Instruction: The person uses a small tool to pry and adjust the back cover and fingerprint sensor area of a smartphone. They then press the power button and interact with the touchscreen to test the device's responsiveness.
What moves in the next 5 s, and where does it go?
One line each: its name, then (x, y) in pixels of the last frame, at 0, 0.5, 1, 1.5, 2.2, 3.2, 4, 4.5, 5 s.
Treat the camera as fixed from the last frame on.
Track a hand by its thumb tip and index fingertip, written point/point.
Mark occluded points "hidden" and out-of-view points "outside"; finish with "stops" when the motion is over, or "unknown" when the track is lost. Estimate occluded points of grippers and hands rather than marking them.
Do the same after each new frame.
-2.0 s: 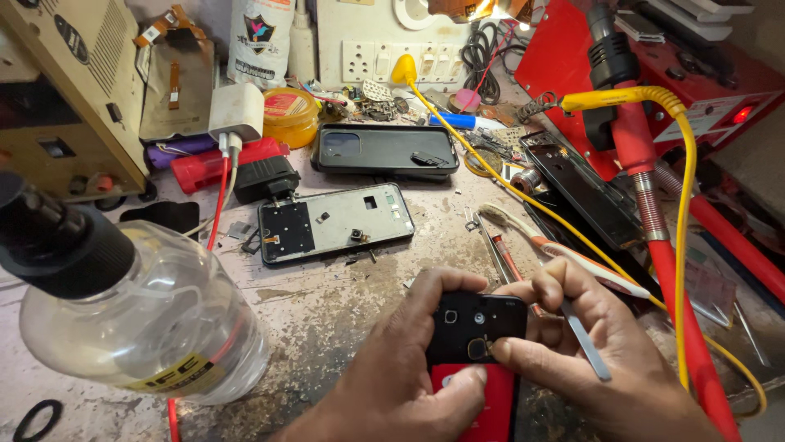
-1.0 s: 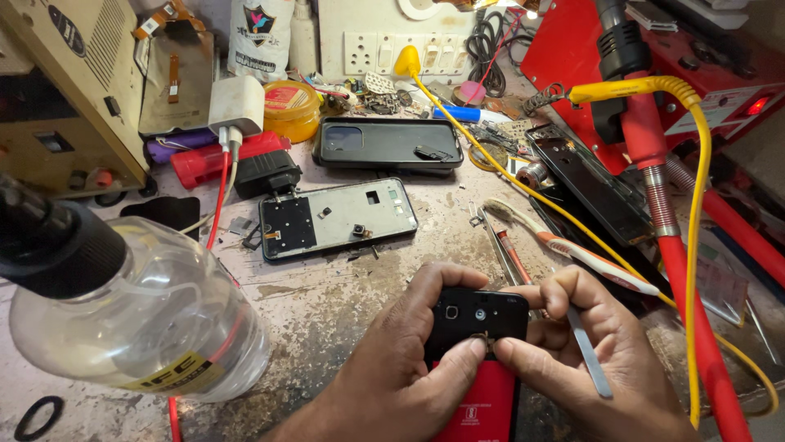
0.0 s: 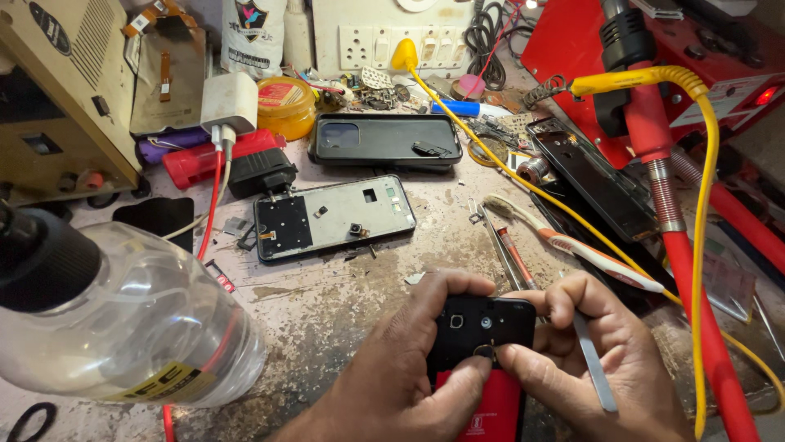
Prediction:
flat metal pry tool: (592, 360) (583, 329) (594, 340) (580, 333) (592, 343) (572, 329) (580, 340) (574, 335) (581, 357)
right hand: (519, 359)/(557, 326) (514, 355)/(540, 305) (521, 361)/(549, 317) (510, 358)/(538, 308) (515, 358)/(548, 319) (508, 364)/(535, 309) (515, 360)/(542, 314) (510, 355)/(539, 312) (515, 352)/(541, 327)

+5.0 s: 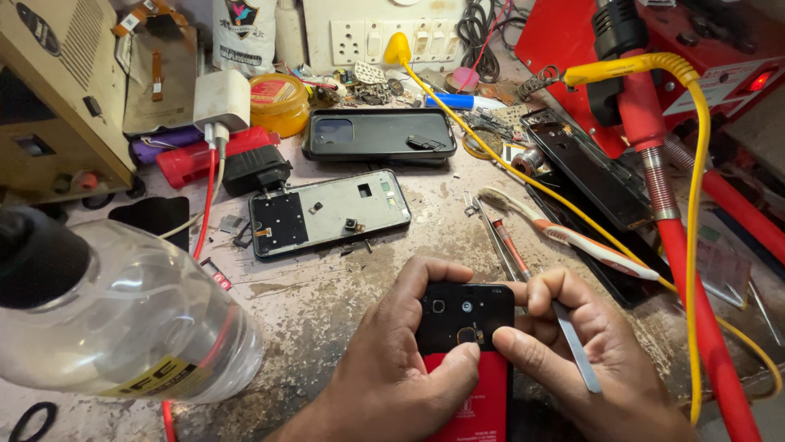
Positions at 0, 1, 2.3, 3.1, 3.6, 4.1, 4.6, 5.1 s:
black smartphone with red battery: (467, 371) (471, 373) (480, 380) (463, 391) (456, 383) (449, 356) (493, 307) (466, 286)
flat metal pry tool: (575, 346) (573, 352) (582, 363) (589, 375) (638, 351) (614, 338) (584, 323) (584, 323)
left hand: (471, 352)/(469, 287) (473, 335)/(471, 289) (474, 353)/(484, 291) (469, 342)/(463, 294) (461, 321)/(456, 280) (431, 288)/(426, 254) (428, 265)/(430, 218) (461, 309)/(430, 215)
right hand: (510, 343)/(535, 317) (504, 356)/(541, 323) (511, 362)/(552, 332) (521, 332)/(526, 320) (582, 306)/(596, 298) (548, 358)/(571, 301) (547, 370)/(530, 320) (513, 337)/(491, 296)

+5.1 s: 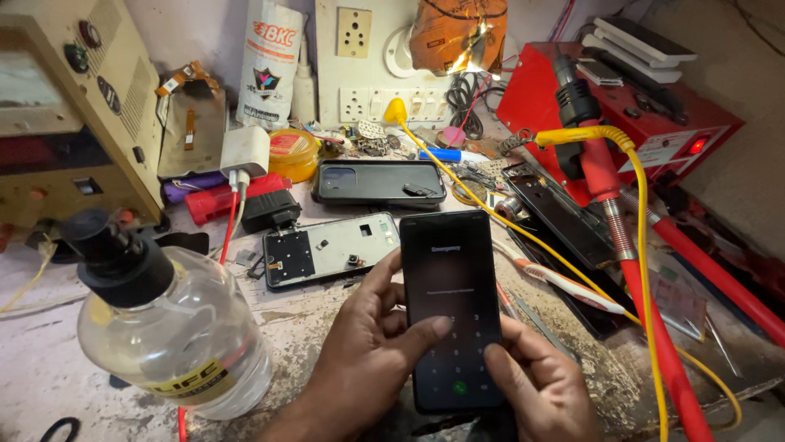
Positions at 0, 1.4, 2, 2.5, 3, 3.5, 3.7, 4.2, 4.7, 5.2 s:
black smartphone with red battery: (451, 312) (475, 320) (471, 323) (453, 321) (454, 321) (467, 317) (467, 317) (468, 316) (469, 316) (471, 325)
left hand: (446, 328)/(421, 251) (445, 361)/(437, 257) (447, 350)/(435, 258) (422, 323)/(420, 244) (421, 324)/(425, 250) (435, 368)/(430, 240) (434, 362)/(424, 240) (433, 367)/(433, 245) (446, 350)/(436, 250) (446, 352)/(441, 256)
right hand: (492, 358)/(474, 323) (489, 333)/(485, 317) (491, 342)/(484, 317) (500, 400)/(475, 313) (476, 404)/(474, 312) (468, 398)/(485, 305) (485, 403)/(486, 307) (451, 399)/(480, 293) (454, 392)/(482, 294) (480, 356)/(483, 312)

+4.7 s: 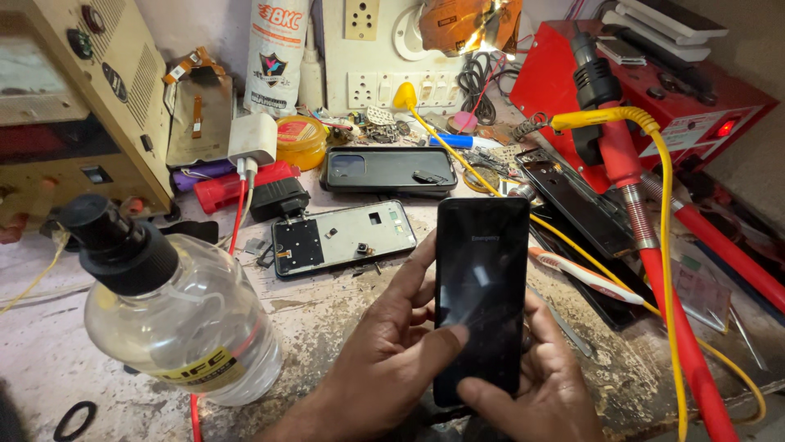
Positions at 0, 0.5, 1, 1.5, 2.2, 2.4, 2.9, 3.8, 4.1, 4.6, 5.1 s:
black smartphone with red battery: (481, 302) (483, 311) (482, 304) (463, 296) (461, 321) (459, 325) (464, 323) (457, 316) (456, 312) (455, 323) (463, 305)
left hand: (457, 337)/(447, 235) (457, 339)/(452, 240) (442, 293)/(450, 235) (501, 384)/(427, 222) (503, 404)/(459, 231) (498, 401)/(476, 248) (504, 406)/(438, 222) (498, 367)/(434, 225) (425, 276)/(450, 242) (505, 384)/(438, 228) (424, 281)/(440, 237)
right hand: (465, 379)/(494, 280) (492, 342)/(495, 298) (544, 321)/(502, 292) (511, 336)/(496, 300) (514, 325)/(496, 315) (510, 320)/(496, 311) (521, 323)/(508, 320) (519, 303)/(496, 297) (527, 302)/(495, 292) (516, 325)/(496, 308) (460, 389)/(484, 273)

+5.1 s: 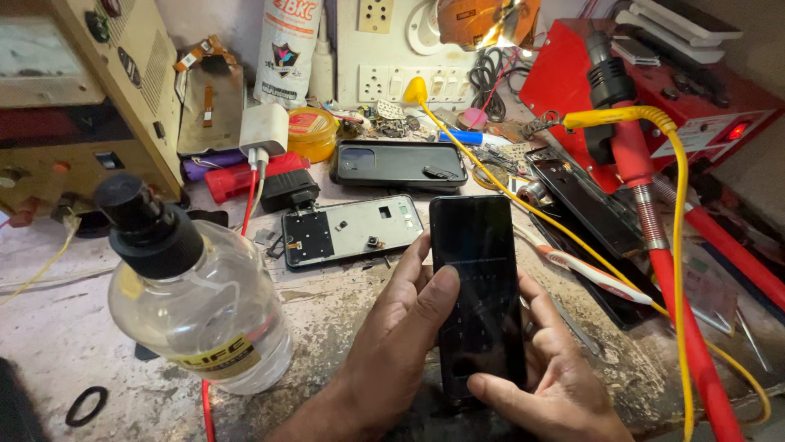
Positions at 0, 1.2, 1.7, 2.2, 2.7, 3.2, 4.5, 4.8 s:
black smartphone with red battery: (478, 300) (489, 295) (496, 295) (495, 293) (490, 290) (489, 287) (480, 278) (483, 279)
left hand: (445, 274)/(457, 232) (453, 289)/(458, 234) (459, 294)/(474, 249) (457, 290)/(469, 245) (450, 285)/(461, 240) (451, 280)/(461, 236) (438, 265)/(453, 228) (439, 267)/(452, 227)
right hand: (474, 383)/(498, 269) (498, 350)/(515, 270) (501, 314)/(514, 265) (481, 327)/(511, 256) (513, 318)/(517, 257) (492, 334)/(505, 262) (530, 370)/(511, 262) (511, 363)/(509, 259)

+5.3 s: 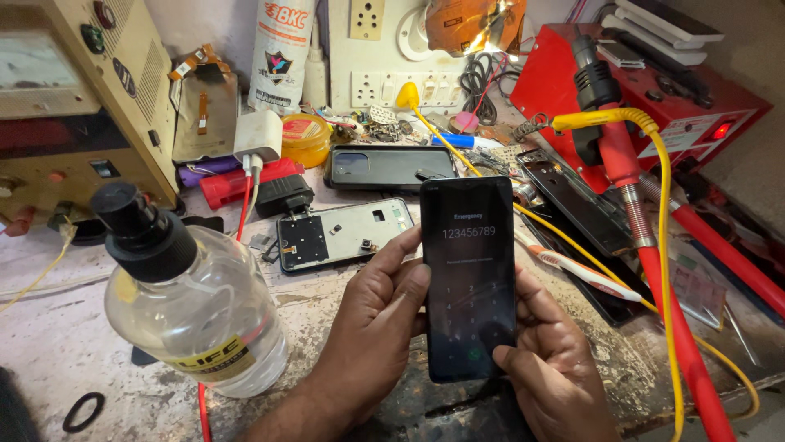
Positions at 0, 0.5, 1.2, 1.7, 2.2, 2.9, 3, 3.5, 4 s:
right hand: (499, 358)/(500, 262) (499, 358)/(498, 261) (459, 371)/(493, 260) (466, 373)/(503, 265) (494, 366)/(497, 272) (464, 379)/(499, 268) (467, 374)/(500, 266) (482, 365)/(501, 264) (473, 348)/(494, 259)

